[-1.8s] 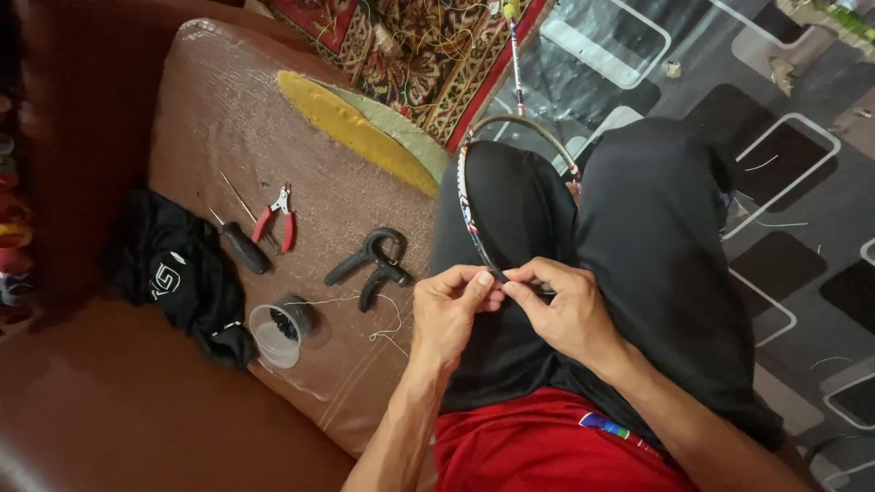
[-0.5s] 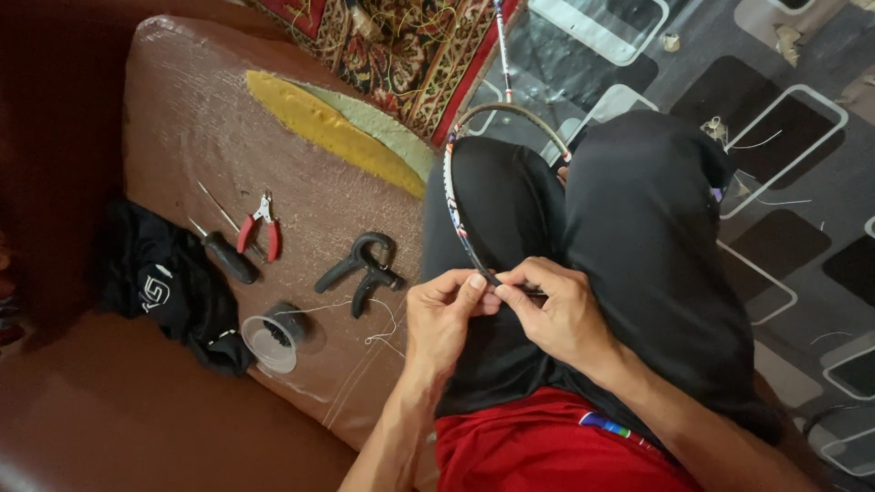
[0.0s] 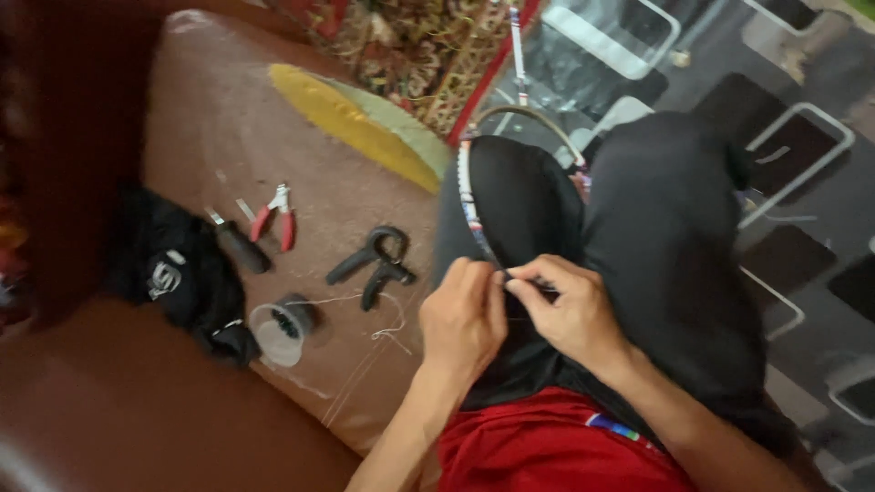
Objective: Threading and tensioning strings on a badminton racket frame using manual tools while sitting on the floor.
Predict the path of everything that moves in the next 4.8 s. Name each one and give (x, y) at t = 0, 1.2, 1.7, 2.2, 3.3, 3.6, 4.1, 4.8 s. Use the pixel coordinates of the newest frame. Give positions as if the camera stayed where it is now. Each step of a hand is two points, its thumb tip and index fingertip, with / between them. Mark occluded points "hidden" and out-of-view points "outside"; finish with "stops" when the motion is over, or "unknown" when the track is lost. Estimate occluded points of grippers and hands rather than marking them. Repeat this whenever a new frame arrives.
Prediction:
unstrung badminton racket with green grip: (522, 111) (488, 133) (528, 136) (514, 135) (561, 132) (573, 124) stops
black-handled awl: (241, 245) (241, 245) (234, 235) (456, 330) (534, 322) (545, 323) hidden hidden
left hand: (499, 275)/(497, 283) (266, 335)/(260, 325) (248, 252)/(223, 245) (455, 381)/(451, 338) (518, 321)/(539, 302) (547, 338)/(542, 302) (560, 321)/(558, 283) (573, 338)/(563, 292)
right hand: (513, 281)/(513, 277) (522, 278)/(512, 257) (579, 261)/(577, 246) (545, 284)/(542, 266) (573, 293)/(565, 295) (580, 292)/(576, 296) (574, 295)/(580, 287) (566, 295)/(567, 289)

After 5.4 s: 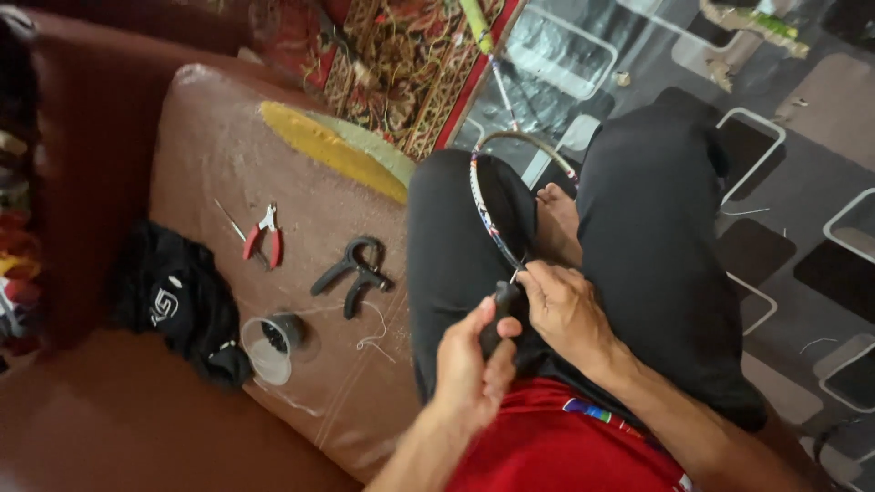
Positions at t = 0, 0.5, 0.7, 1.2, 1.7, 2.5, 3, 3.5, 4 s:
unstrung badminton racket with green grip: (515, 134) (520, 136) (524, 131) (517, 132) (532, 125) (527, 128) (542, 123) stops
black-handled awl: (502, 305) (504, 288) (505, 281) (505, 291) (510, 276) (491, 279) (481, 287) (490, 280) (492, 272)
left hand: (488, 298)/(505, 330) (515, 306)/(511, 260) (502, 296)/(507, 270) (499, 334)/(525, 286) (515, 282)/(516, 262) (457, 320)/(479, 270) (482, 271)/(502, 293) (498, 285)/(481, 301) (500, 274)/(480, 301)
right hand: (526, 274)/(532, 287) (527, 279)/(539, 293) (527, 275)/(533, 284) (525, 279)/(528, 287) (529, 276)/(535, 279) (510, 282)/(503, 289) (517, 285)/(525, 298) (518, 281)/(528, 292) (518, 280)/(531, 292)

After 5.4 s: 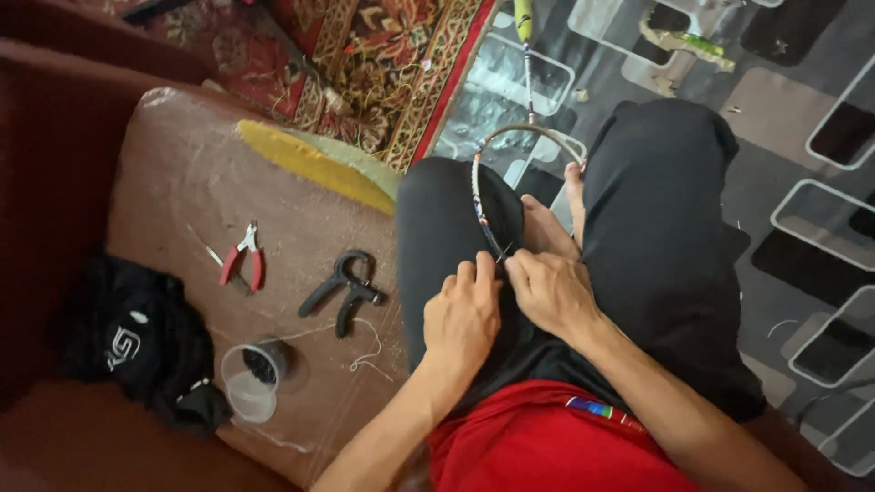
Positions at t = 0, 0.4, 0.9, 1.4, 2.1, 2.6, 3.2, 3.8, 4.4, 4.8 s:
unstrung badminton racket with green grip: (530, 127) (559, 106) (504, 140) (507, 132) (496, 130) (471, 130) (427, 159) (433, 160) (440, 157) (463, 151)
black-handled awl: (498, 262) (541, 273) (539, 311) (528, 305) (533, 291) (347, 321) (216, 309) stops
left hand: (498, 286)/(481, 260) (553, 274)/(550, 294) (538, 288)/(554, 311) (532, 277)/(541, 300) (539, 296)/(541, 311) (348, 341)/(364, 355) (229, 339)/(212, 345) (261, 365)/(261, 365) (314, 325)/(329, 322) (464, 284)/(469, 289)
right hand: (510, 260)/(527, 280) (579, 209)/(578, 207) (567, 226)/(581, 266) (561, 226)/(565, 251) (558, 221)/(570, 257) (540, 187)/(552, 218) (516, 240)/(518, 242) (513, 253)/(505, 240) (511, 269)/(506, 258) (492, 284)/(491, 272)

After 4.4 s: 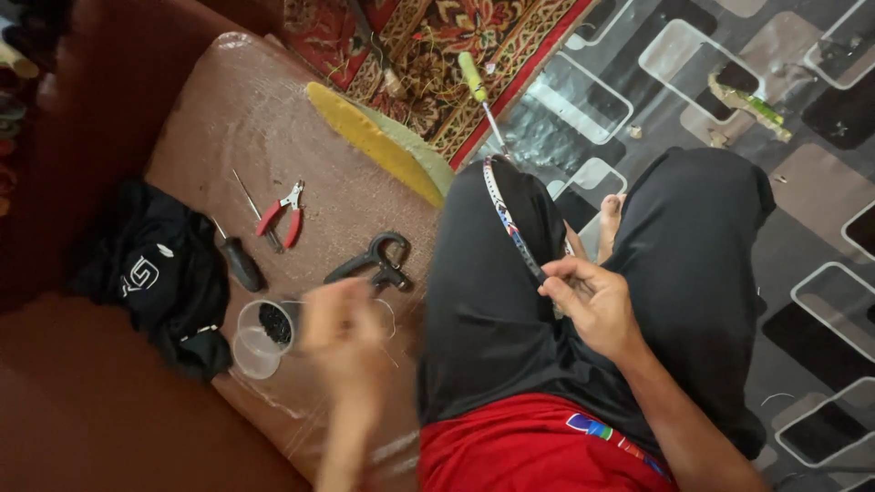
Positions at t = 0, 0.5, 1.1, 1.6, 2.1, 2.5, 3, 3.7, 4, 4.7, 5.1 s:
unstrung badminton racket with green grip: (503, 159) (526, 158) (529, 158) (557, 150) (560, 145) (561, 142) (560, 142) (561, 138) (560, 134) (696, 155) (731, 98)
left hand: (353, 295)/(367, 295) (509, 286)/(512, 293) (511, 280)/(510, 289) (518, 278)/(510, 287) (505, 273)/(510, 277) (503, 269)/(513, 276) (505, 273)/(512, 280) (509, 268)/(515, 275) (519, 266)/(525, 269) (404, 273)/(368, 262) (382, 285)/(377, 272)
right hand: (548, 282)/(544, 271) (526, 293)/(526, 282) (520, 297)/(524, 288) (525, 287)/(527, 283) (522, 283)/(526, 281) (520, 281)/(524, 280) (521, 279)/(527, 283) (523, 274)/(527, 280) (536, 272)/(540, 279) outside outside/(855, 40)

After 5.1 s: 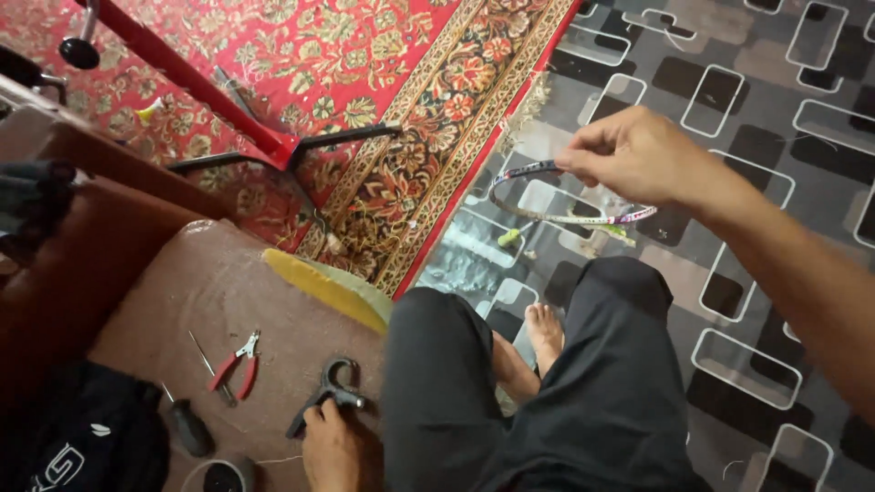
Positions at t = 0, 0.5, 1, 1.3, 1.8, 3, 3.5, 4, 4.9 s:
unstrung badminton racket with green grip: (539, 219) (518, 280) (508, 288) (502, 287) (490, 281) (473, 267) (466, 271) (470, 275) (479, 269)
black spring hand gripper: (332, 392) (369, 240) (386, 220) (382, 229) (417, 245) (328, 244) (305, 247) (355, 246) (412, 212)
left hand: (340, 415)/(333, 404) (393, 270)/(379, 251) (424, 253)/(395, 220) (427, 268)/(399, 238) (434, 271)/(411, 254) (408, 284)/(379, 268) (380, 279)/(378, 284) (389, 260)/(363, 239) (425, 245)/(415, 222)
right hand: (556, 156)/(578, 187) (525, 204)/(536, 222) (502, 237)/(514, 255) (499, 240)/(509, 261) (473, 236)/(484, 254) (477, 228)/(496, 245) (469, 223)/(488, 239) (476, 214)/(487, 232) (487, 205)/(508, 226)

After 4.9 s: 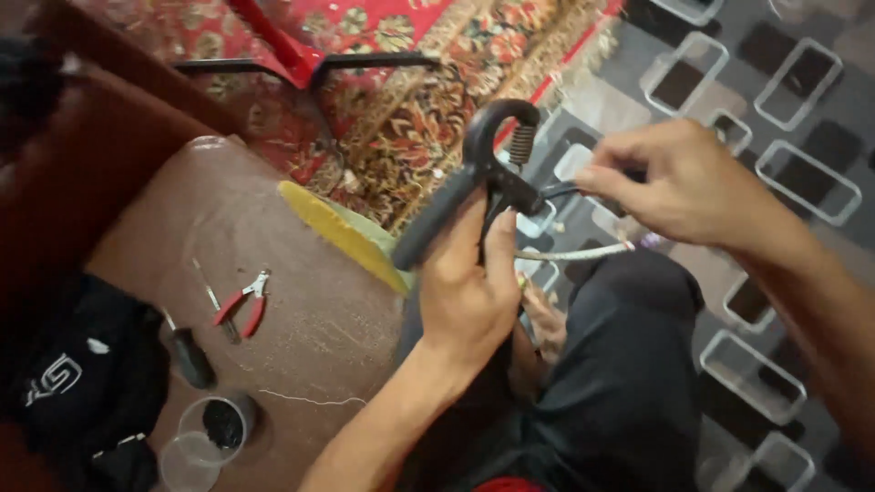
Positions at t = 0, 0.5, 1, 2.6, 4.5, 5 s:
unstrung badminton racket with green grip: (544, 257) (556, 251) (559, 259) (539, 233) (562, 242) (569, 238)
black spring hand gripper: (481, 178) (495, 153) (466, 172) (424, 213) (489, 187) (525, 153)
left hand: (494, 223)/(486, 192) (495, 206)/(471, 179) (485, 196)/(472, 165) (450, 236)/(436, 209) (459, 224)/(464, 232) (533, 199)/(535, 173)
right hand: (571, 183)/(590, 212) (580, 178)/(600, 204) (585, 176)/(624, 207) (538, 115)/(555, 147) (625, 168)/(649, 208) (629, 172)/(636, 212)

